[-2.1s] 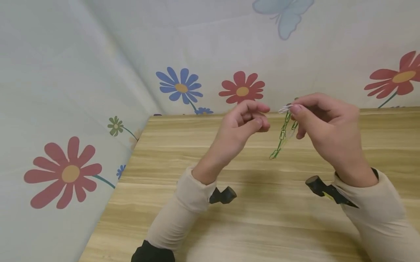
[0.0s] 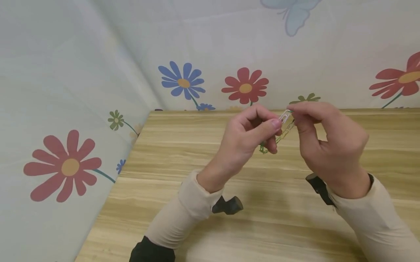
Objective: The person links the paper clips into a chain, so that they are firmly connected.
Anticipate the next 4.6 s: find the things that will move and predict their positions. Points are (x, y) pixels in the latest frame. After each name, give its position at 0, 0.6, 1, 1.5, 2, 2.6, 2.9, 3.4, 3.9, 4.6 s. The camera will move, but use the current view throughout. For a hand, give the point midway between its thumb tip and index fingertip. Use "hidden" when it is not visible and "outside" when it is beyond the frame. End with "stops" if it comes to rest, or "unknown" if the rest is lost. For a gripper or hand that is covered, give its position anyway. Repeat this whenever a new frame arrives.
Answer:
green, yellow and white paper clip chain: (279, 132) (279, 122) (272, 122) (259, 146) (258, 152) stops
left hand: (272, 126) (250, 109) (248, 120) (245, 141) (246, 148) (247, 149) (247, 148) (246, 148) stops
right hand: (290, 109) (298, 104) (285, 120) (265, 143) (263, 150) (262, 149) (262, 150) (261, 150) (263, 146) (261, 145)

